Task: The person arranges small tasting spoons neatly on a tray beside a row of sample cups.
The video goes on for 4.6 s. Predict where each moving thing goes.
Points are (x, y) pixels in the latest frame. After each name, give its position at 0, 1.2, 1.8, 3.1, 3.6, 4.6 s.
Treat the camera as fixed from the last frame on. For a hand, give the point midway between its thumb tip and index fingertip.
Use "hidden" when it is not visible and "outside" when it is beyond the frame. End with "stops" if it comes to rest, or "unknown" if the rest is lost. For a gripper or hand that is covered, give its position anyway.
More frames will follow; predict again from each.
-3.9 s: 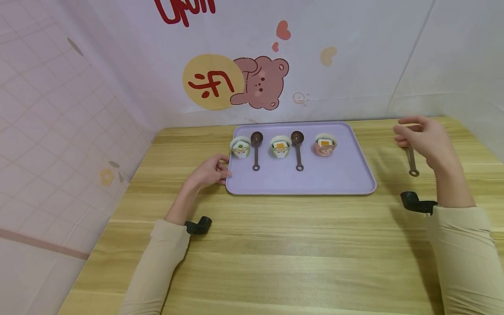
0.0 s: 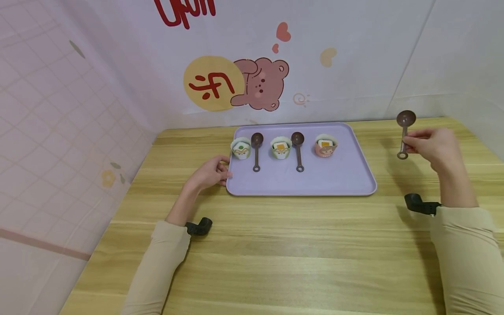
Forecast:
brown measuring spoon: (405, 134) (371, 137) (357, 142) (345, 151) stops
right hand: (404, 138) (374, 140) (360, 145) (349, 154) (350, 156) unknown

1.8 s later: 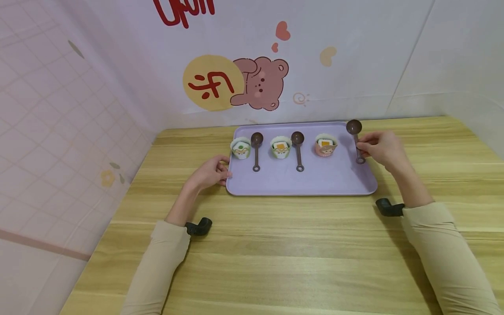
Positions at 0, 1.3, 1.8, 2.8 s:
brown measuring spoon: (357, 142) (346, 151) stops
right hand: (360, 144) (350, 154) (350, 155) unknown

